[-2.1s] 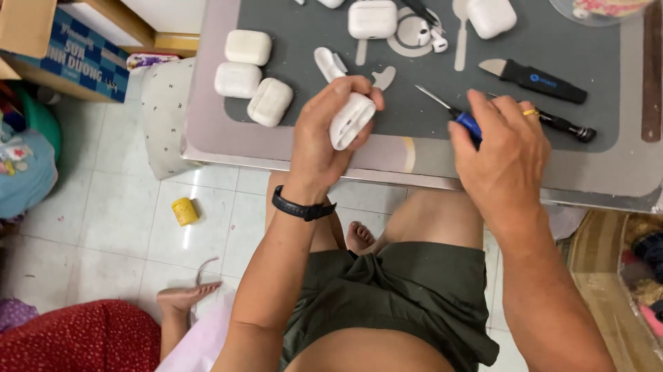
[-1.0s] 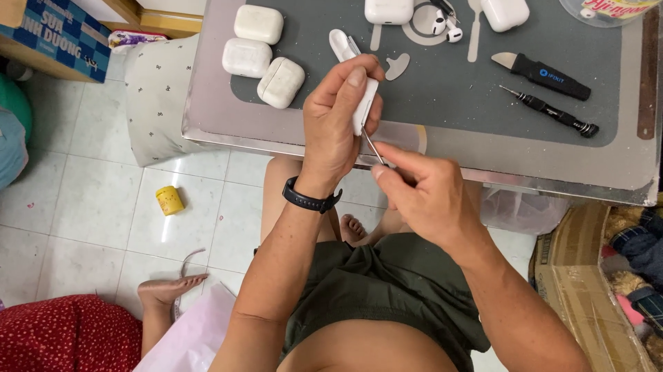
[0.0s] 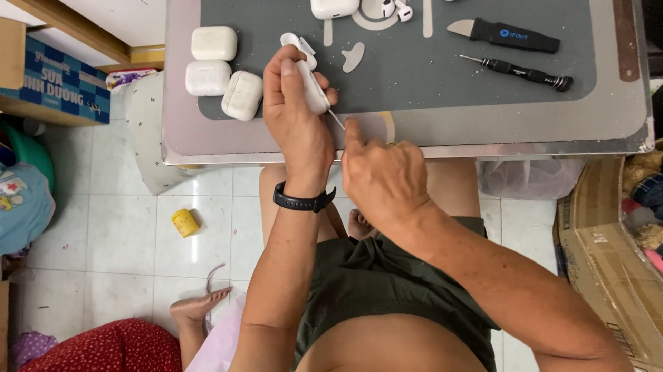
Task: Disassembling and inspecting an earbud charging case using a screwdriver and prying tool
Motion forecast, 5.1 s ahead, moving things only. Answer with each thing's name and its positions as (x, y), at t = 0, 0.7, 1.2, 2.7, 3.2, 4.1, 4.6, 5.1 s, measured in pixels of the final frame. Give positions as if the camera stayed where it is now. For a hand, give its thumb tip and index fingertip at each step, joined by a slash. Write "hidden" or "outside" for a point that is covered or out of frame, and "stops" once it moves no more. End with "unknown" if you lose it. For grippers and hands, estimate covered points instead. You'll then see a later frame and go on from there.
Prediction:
blue-handled screwdriver: (340, 124) (342, 108) (387, 95) (361, 102) (371, 100) (410, 98) (434, 109) (449, 96)
white charging case outer shell: (312, 88) (314, 80) (325, 79) (333, 80) (337, 85) (352, 92) (351, 84) (336, 88)
charging case insert with circuit board: hidden (321, 77) (332, 76) (340, 72) (348, 75) (364, 85) (392, 63) (406, 54)
left hand: (288, 65)/(295, 48) (288, 58)/(295, 46) (304, 58)/(319, 46) (310, 55)/(319, 49) (320, 57)/(326, 45) (342, 63)/(349, 47) (353, 68)/(355, 51) (374, 81)/(373, 34)
right hand: (358, 142)/(359, 114) (361, 127)/(359, 97) (393, 93)/(385, 73) (368, 115)/(379, 138) (379, 111)/(378, 117) (379, 95)/(377, 95) (410, 74)/(404, 81) (437, 55)/(427, 69)

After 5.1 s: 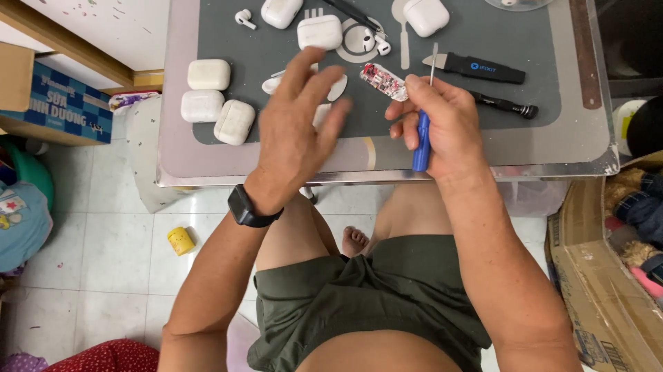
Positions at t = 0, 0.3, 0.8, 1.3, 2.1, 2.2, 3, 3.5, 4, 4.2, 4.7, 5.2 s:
blue-handled screwdriver: (425, 119) (420, 114) (420, 116) (425, 120) (407, 144) (405, 139) (391, 101) stops
white charging case outer shell: (322, 114) (322, 114) (322, 114) (322, 114) (322, 114) (322, 114) (298, 120) (311, 124) (336, 125) (335, 123) (321, 99) (342, 104)
charging case insert with circuit board: (384, 82) (376, 93) (379, 94) (373, 97) (348, 133) (348, 133) (350, 139) (388, 118) (392, 123) (399, 126) (382, 98) (360, 115)
left hand: (356, 105)/(353, 65) (376, 114)/(381, 80) (374, 104)/(380, 82) (374, 114)/(373, 81) (315, 57)/(316, 45) (315, 86)/(315, 68) (310, 165)/(267, 90) (315, 161)/(283, 95) (344, 151)/(338, 105) (347, 147)/(332, 102) (322, 94)/(326, 99) (333, 112)/(335, 79)
right hand: (412, 83)/(404, 95) (400, 87)/(394, 96) (384, 112)/(390, 80) (392, 112)/(392, 101) (401, 83)/(399, 48) (395, 80)/(391, 51) (352, 161)/(356, 115) (389, 154)/(405, 81) (400, 159)/(404, 86) (405, 151)/(407, 95) (416, 78)/(380, 80) (384, 92)/(363, 86)

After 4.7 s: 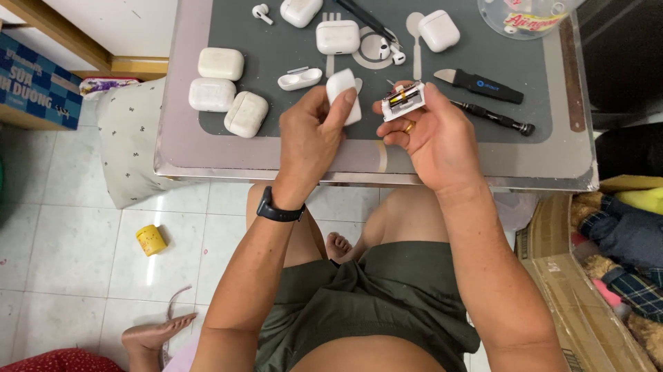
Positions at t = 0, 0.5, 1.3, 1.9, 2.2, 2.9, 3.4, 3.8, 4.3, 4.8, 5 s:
white charging case outer shell: (344, 96) (364, 102) (375, 111) (359, 115) (362, 113) (364, 123) (367, 121) (368, 123) (366, 125) (387, 116) (384, 117)
charging case insert with circuit board: (404, 101) (386, 115) (392, 114) (372, 115) (367, 113) (359, 111) (358, 107) (359, 109) (352, 118) (318, 105) (317, 105)
left hand: (348, 91)/(347, 96) (357, 109)/(360, 78) (363, 123)/(368, 81) (342, 121)/(361, 85) (343, 120)/(368, 95) (346, 122)/(357, 102) (347, 127)/(358, 105) (347, 127)/(360, 108) (337, 121)/(336, 99) (303, 102)/(318, 83) (303, 104)/(318, 83)
right hand: (437, 86)/(399, 84) (411, 95)/(387, 87) (406, 98)/(386, 78) (364, 152)/(382, 84) (347, 150)/(372, 85) (353, 146)/(378, 86) (345, 143)/(381, 86) (352, 143)/(380, 90) (356, 146)/(376, 94) (367, 145)/(398, 88) (367, 145)/(396, 87)

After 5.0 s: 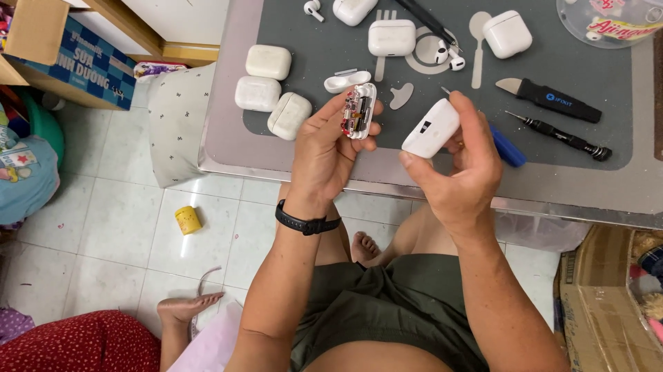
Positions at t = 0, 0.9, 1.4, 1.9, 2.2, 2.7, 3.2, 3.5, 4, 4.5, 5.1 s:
white charging case outer shell: (431, 129) (410, 134) (402, 131) (410, 129) (418, 128) (419, 127) (421, 136) (410, 140) (416, 137) (416, 135) (410, 136)
charging case insert with circuit board: (358, 112) (384, 122) (390, 114) (391, 128) (413, 114) (415, 114) (406, 148) (409, 155) (417, 150) (417, 148) (411, 150)
left hand: (344, 109)/(360, 87) (368, 125)/(365, 95) (388, 132)/(383, 114) (404, 140)/(398, 113) (408, 153)/(404, 114) (398, 151)/(408, 113) (409, 158)/(405, 115) (399, 160)/(393, 123) (399, 161)/(399, 125) (401, 159)/(401, 123) (395, 157)/(391, 118)
right hand: (408, 156)/(448, 98) (393, 162)/(425, 103) (387, 161)/(417, 100) (383, 151)/(430, 102) (389, 151)/(440, 100) (393, 155)/(434, 97) (420, 147)/(424, 102) (421, 149)/(414, 109) (444, 140)/(422, 109) (442, 137)/(423, 112) (425, 154)/(426, 108)

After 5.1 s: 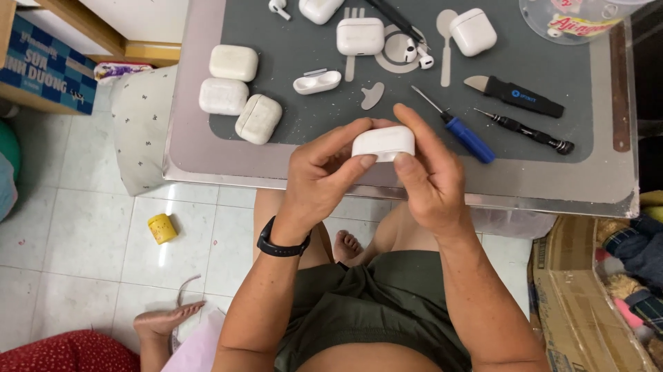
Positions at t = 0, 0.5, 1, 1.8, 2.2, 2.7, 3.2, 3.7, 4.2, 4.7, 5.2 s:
white charging case outer shell: (383, 143) (373, 144) (386, 159) (381, 153) (383, 155) (388, 148) (386, 148) (377, 142) stops
left hand: (370, 164)/(364, 124) (371, 160)/(362, 133) (368, 157)/(367, 140) (382, 173)/(376, 143) (386, 172)/(384, 143) (391, 166)/(385, 134) (390, 164)/(386, 134) (381, 165)/(371, 130) (371, 164)/(363, 129) (372, 160)/(365, 128) (374, 156)/(370, 131)
right hand: (399, 160)/(398, 113) (381, 176)/(396, 119) (386, 173)/(400, 154) (395, 156)/(399, 135) (394, 149)/(401, 139) (388, 150)/(401, 127) (391, 141)/(395, 125) (387, 142)/(392, 121) (387, 147)/(394, 120) (391, 144)/(393, 124) (394, 139)/(394, 131)

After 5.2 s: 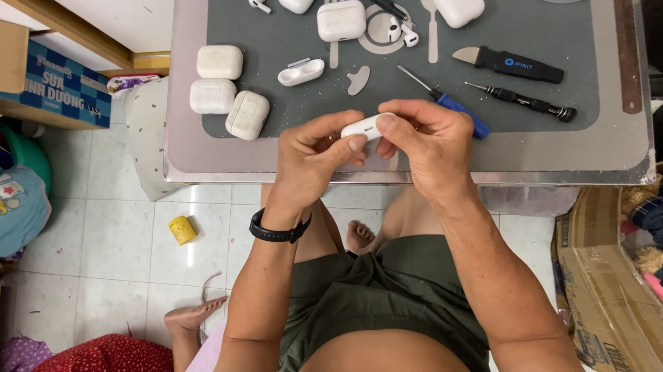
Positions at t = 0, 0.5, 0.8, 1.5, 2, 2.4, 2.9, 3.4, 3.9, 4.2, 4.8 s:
white charging case outer shell: (367, 128) (364, 117) (367, 122) (362, 131) (374, 134) (371, 134) (373, 137) (368, 138) (366, 133) (367, 129) (341, 108)
charging case insert with circuit board: hidden (364, 129) (367, 135) (369, 142) (371, 148) (371, 143) (371, 148) (368, 144) (366, 139) (368, 141) (343, 110)
left hand: (363, 141)/(358, 116) (335, 99)/(359, 105) (366, 144)/(355, 107) (365, 152)/(357, 111) (359, 156)/(359, 116) (357, 152)/(356, 114) (357, 155)/(355, 117) (355, 151)/(354, 117) (352, 146)/(350, 116) (345, 139)/(341, 111) (334, 108)/(328, 86)
right hand: (381, 121)/(382, 113) (379, 131)/(380, 95) (378, 136)/(380, 105) (379, 138)/(380, 111) (369, 152)/(378, 119) (370, 145)/(372, 117) (376, 148)/(375, 122) (383, 141)/(371, 122) (376, 152)/(374, 118) (381, 136)/(377, 105) (471, 359)/(472, 354)

